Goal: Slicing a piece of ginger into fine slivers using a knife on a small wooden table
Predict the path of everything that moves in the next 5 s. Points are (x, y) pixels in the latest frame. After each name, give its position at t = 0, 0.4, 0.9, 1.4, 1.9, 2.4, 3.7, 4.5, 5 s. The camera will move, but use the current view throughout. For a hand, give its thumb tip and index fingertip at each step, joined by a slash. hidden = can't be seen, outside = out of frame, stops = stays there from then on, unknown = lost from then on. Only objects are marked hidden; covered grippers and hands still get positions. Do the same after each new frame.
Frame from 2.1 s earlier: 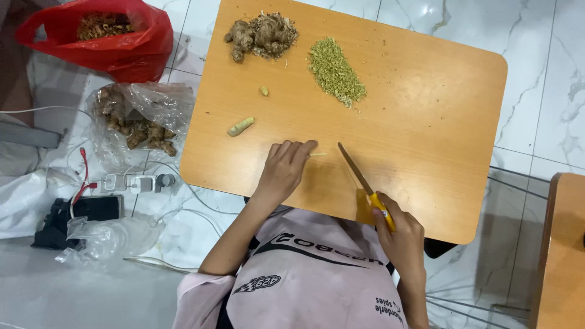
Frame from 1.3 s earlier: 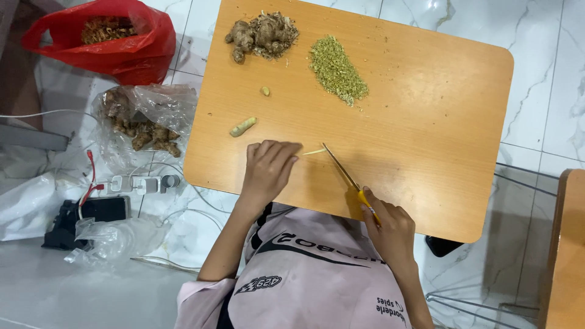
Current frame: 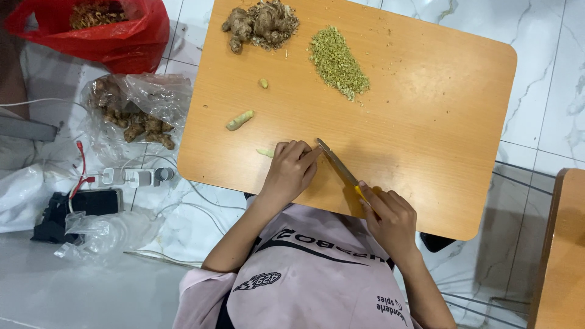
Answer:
yellow-handled knife: (350, 178) (348, 172) (349, 178) (350, 176) (349, 178) (356, 177) (380, 117) (366, 136) (384, 146)
small clump of minced ginger: (350, 94) (350, 94) (350, 94) (350, 94) (350, 94) (350, 94) (341, 101) (329, 128) (329, 138)
right hand: (362, 195)/(360, 184) (360, 191)/(360, 178) (361, 195)/(359, 183) (362, 193)/(361, 181) (361, 195)/(361, 184) (367, 195)/(366, 183) (396, 133)/(393, 120) (384, 149)/(378, 138) (399, 164)/(398, 151)

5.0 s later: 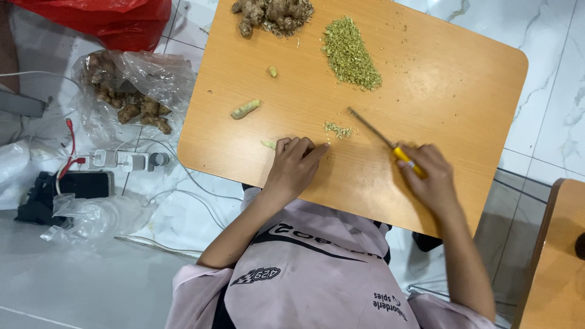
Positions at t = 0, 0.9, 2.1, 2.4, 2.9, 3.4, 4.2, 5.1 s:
yellow-handled knife: (388, 143) (354, 173) (352, 174) stops
right hand: (401, 162)/(402, 149) (368, 186)/(367, 176) (363, 189)/(364, 179) (361, 187)/(361, 178) stops

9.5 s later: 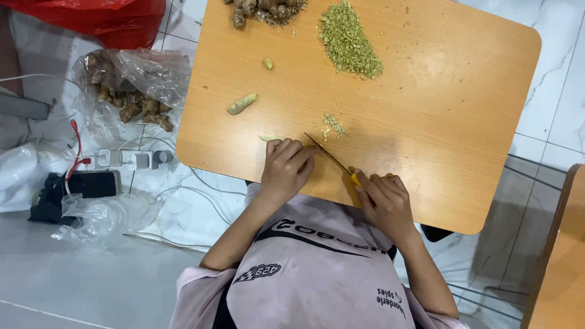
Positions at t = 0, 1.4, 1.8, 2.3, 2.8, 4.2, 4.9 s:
yellow-handled knife: (346, 169) (348, 167) (345, 171) (345, 167) (343, 171) (343, 174) (359, 167)
left hand: (311, 152)/(317, 153) (315, 152)/(315, 152) (314, 151)/(315, 152) (315, 152)/(315, 152) (317, 150)/(313, 151) (306, 141)/(321, 137) (296, 131)/(305, 118)
right hand: (357, 183)/(355, 172) (360, 184)/(358, 170) (357, 186)/(354, 173) (358, 183)/(353, 168) (356, 188)/(351, 173) (353, 190)/(353, 176) (371, 186)/(371, 174)

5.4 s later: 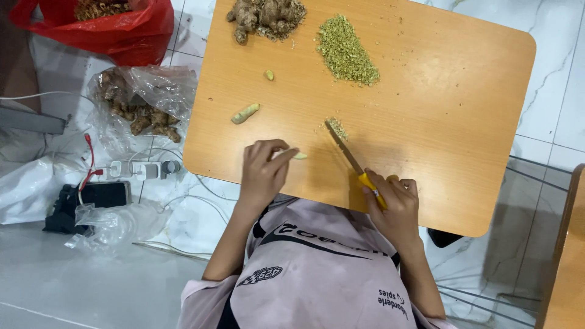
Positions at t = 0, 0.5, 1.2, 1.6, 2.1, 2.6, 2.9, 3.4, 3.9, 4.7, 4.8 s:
yellow-handled knife: (356, 167) (345, 179) (341, 180) (340, 181) (336, 177) (318, 159) (330, 169) (358, 192) (383, 181) (362, 178) (359, 177)
flat peeled ginger slice: (294, 155) (309, 155) (311, 156) (312, 155) (311, 155) (311, 157) (313, 157) (313, 157) (308, 162) stops
left hand: (287, 156)/(297, 152) (301, 167)/(311, 164) (306, 171)/(318, 162) (307, 169)/(319, 162) (307, 169)/(316, 164) (307, 170)/(315, 164) (307, 170)/(317, 163) (306, 176)/(315, 163) (294, 161)/(301, 150) (328, 151)/(326, 149) (326, 151)/(325, 150)
right hand: (366, 184)/(366, 171) (356, 194)/(354, 181) (359, 197)/(349, 189) (356, 195)/(347, 192) (353, 191)/(342, 185) (334, 174)/(325, 165) (347, 186)/(338, 175) (382, 221)/(374, 198) (397, 208)/(394, 189) (375, 199)/(368, 182) (373, 199)/(365, 182)

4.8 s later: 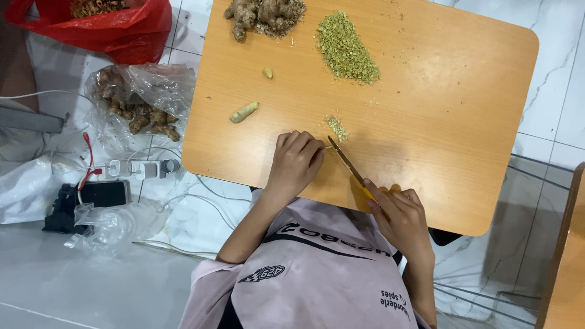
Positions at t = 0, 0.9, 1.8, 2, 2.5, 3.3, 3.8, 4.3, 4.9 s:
yellow-handled knife: (357, 176) (349, 173) (343, 154) (342, 157) (338, 159) (333, 149) (336, 153) stops
left hand: (324, 150)/(323, 149) (321, 150)/(325, 148) (322, 148)/(326, 146) (319, 144)/(323, 142) (323, 150)/(322, 149) (323, 150)/(325, 150) (322, 154)/(320, 151) (322, 151)/(327, 129) (319, 148)/(325, 123)
right hand: (372, 198)/(364, 181) (362, 196)/(354, 179) (352, 177)/(347, 157) (352, 181)/(348, 162) (349, 182)/(342, 166) (344, 172)/(335, 157) (345, 176)/(339, 158) (344, 180)/(339, 161) (341, 174)/(334, 156)

